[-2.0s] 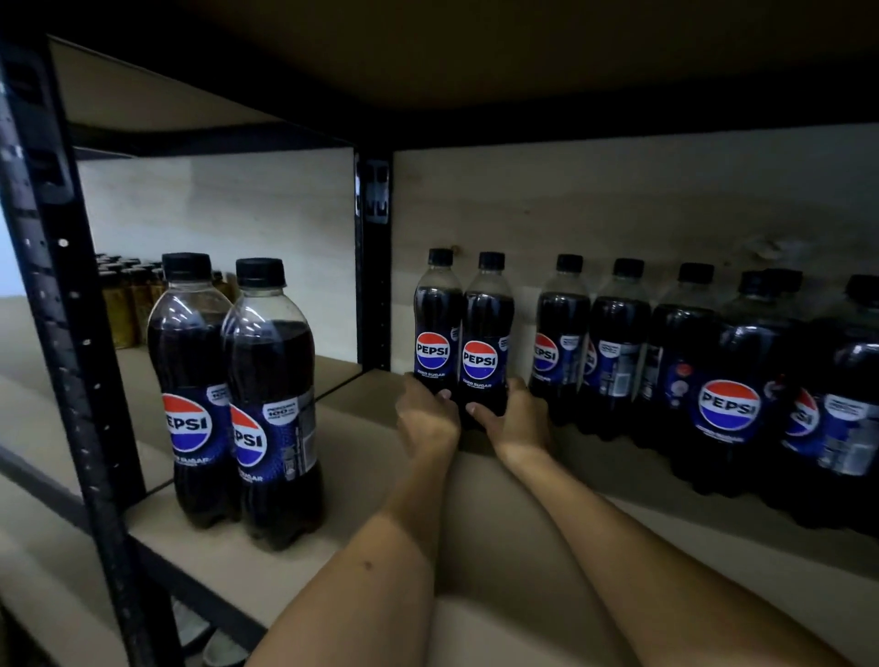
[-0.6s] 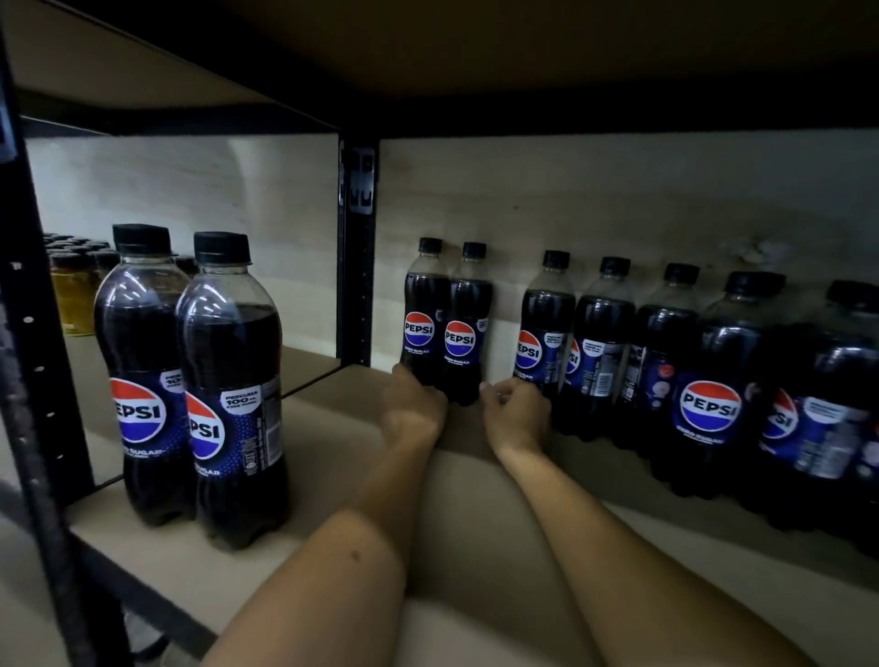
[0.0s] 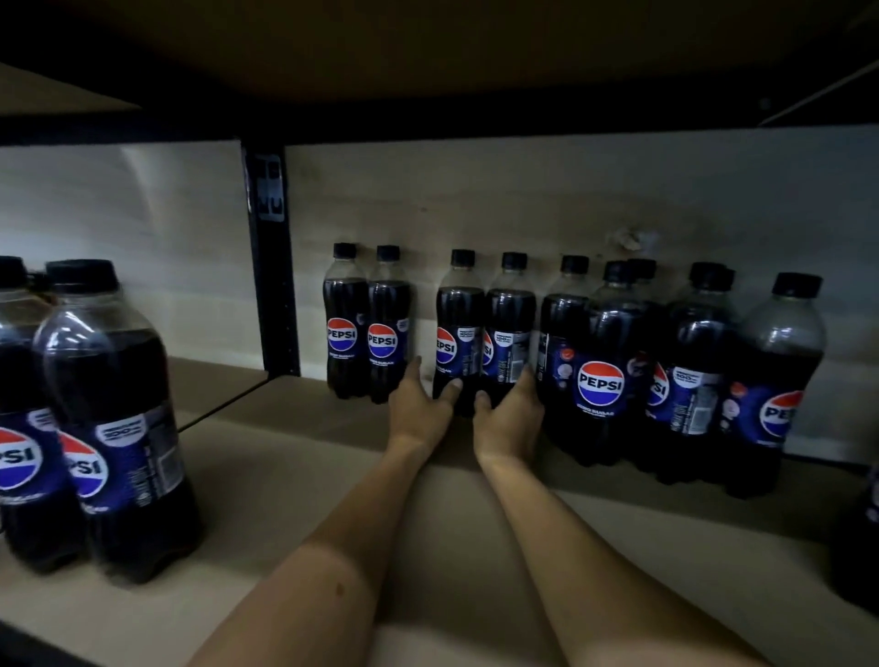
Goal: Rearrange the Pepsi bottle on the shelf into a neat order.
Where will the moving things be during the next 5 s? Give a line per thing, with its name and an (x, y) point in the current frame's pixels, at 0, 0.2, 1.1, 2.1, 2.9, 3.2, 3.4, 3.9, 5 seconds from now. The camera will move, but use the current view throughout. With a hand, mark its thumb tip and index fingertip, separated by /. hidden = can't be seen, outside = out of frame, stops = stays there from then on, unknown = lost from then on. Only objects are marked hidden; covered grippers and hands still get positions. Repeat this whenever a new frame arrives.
Pepsi bottle: (457, 333) (454, 331) (363, 369) (350, 370) stops
Pepsi bottle: (507, 337) (504, 334) (429, 371) (407, 380) (423, 374) stops
Pepsi bottle: (604, 367) (604, 367) (604, 367) (604, 367) (604, 367) (604, 367) (604, 367) (601, 363) (477, 458)
Pepsi bottle: (685, 377) (685, 377) (685, 377) (685, 377) (685, 377) (685, 377) (685, 377) (664, 370) (588, 466)
left hand: (459, 378)/(425, 359) (463, 375)/(443, 358) (389, 443)/(362, 416) (366, 460)/(343, 423) (360, 462)/(320, 443) (449, 499)/(450, 480) (545, 498)/(538, 484) (615, 433)/(568, 399) (492, 591)/(441, 516)
right hand: (480, 390)/(527, 364) (480, 383)/(523, 357) (431, 443)/(443, 388) (417, 458)/(421, 403) (443, 458)/(464, 417) (582, 478)/(587, 457) (675, 479)/(691, 460) (638, 442)/(680, 418) (550, 619)/(587, 518)

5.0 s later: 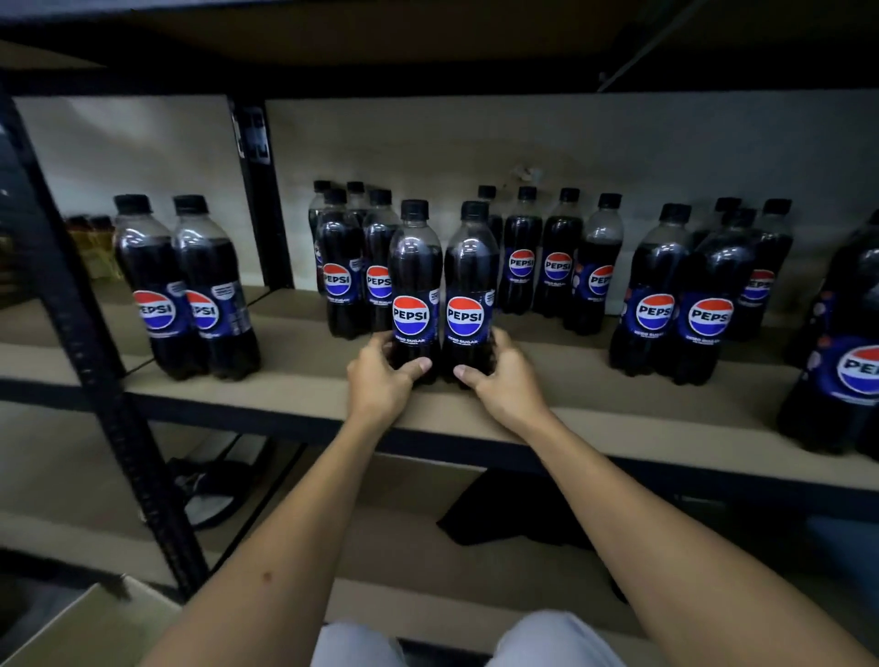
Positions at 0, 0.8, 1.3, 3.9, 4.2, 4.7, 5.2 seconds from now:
Pepsi bottle: (415, 294) (386, 303) (420, 318) stops
Pepsi bottle: (470, 296) (449, 305) (444, 320) stops
Pepsi bottle: (558, 256) (558, 256) (558, 256) (502, 283) (504, 287) (538, 299) (535, 301)
Pepsi bottle: (595, 265) (595, 265) (595, 265) (552, 289) (558, 290) (603, 302) (601, 301)
left hand: (427, 361)/(400, 335) (401, 371)/(373, 340) (395, 300)/(361, 273) (521, 200)/(520, 198) (526, 204)/(527, 201) (564, 211)/(564, 209) (561, 213)/(566, 205)
right hand: (454, 370)/(476, 329) (440, 383)/(455, 335) (480, 360)/(502, 314) (547, 202)/(567, 205) (561, 203)/(574, 203) (602, 208)/(614, 215) (604, 210)/(612, 215)

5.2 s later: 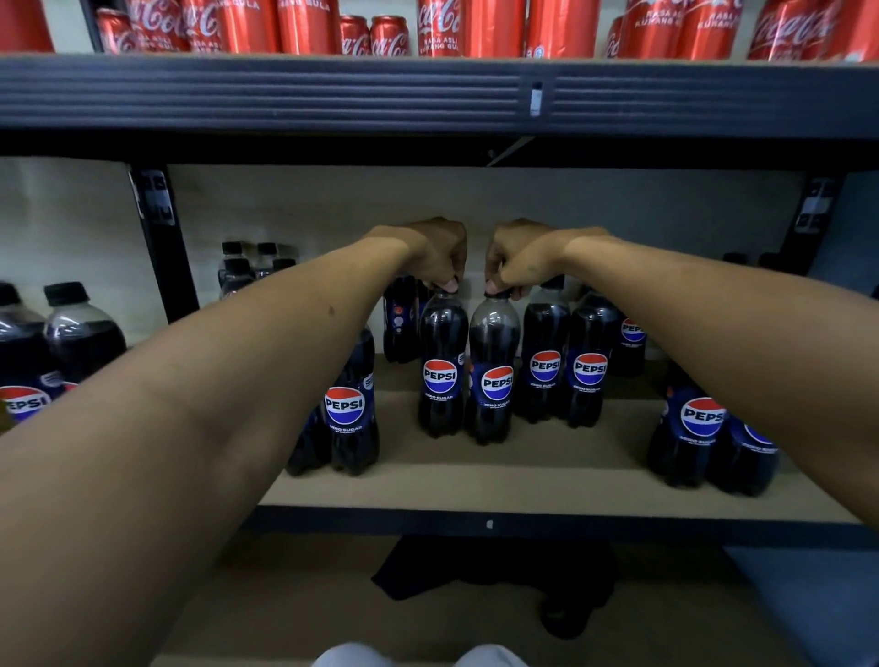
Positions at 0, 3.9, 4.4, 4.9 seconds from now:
Pepsi bottle: (442, 359) (439, 383) stops
Pepsi bottle: (493, 364) (498, 389) stops
Pepsi bottle: (401, 314) hidden hidden (449, 292)
right hand: (488, 285)/(495, 289) (487, 261)/(489, 255) (490, 258)/(491, 253) (482, 258)/(492, 255)

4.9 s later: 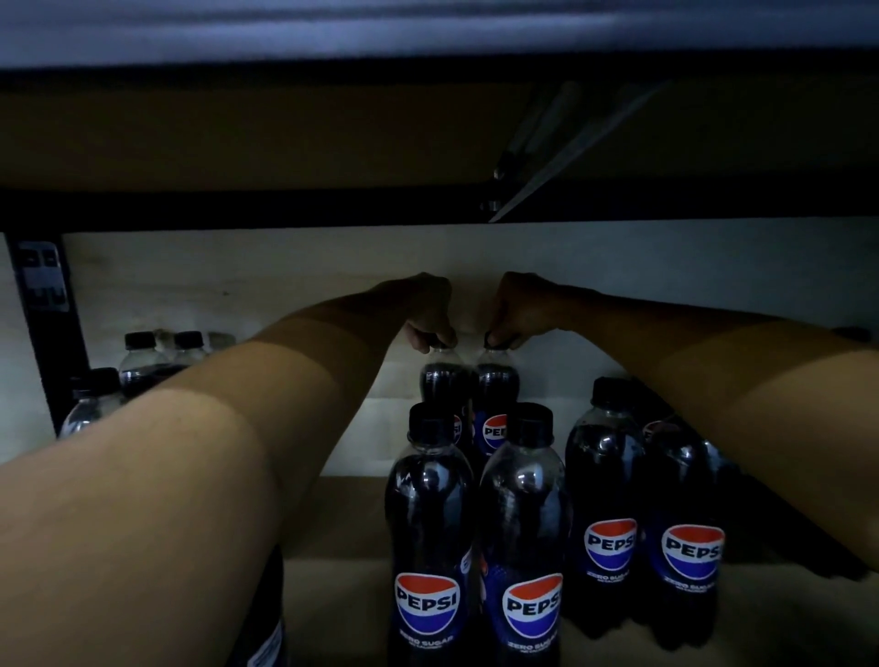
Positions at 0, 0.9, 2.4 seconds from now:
Pepsi bottle: (430, 539) (430, 539) (402, 511)
Pepsi bottle: (525, 542) (525, 542) (478, 521)
left hand: (453, 340)/(439, 340) (439, 341)/(430, 338) (402, 419)/(399, 411)
right hand: (489, 345)/(502, 341) (493, 334)/(507, 324) (446, 424)/(461, 420)

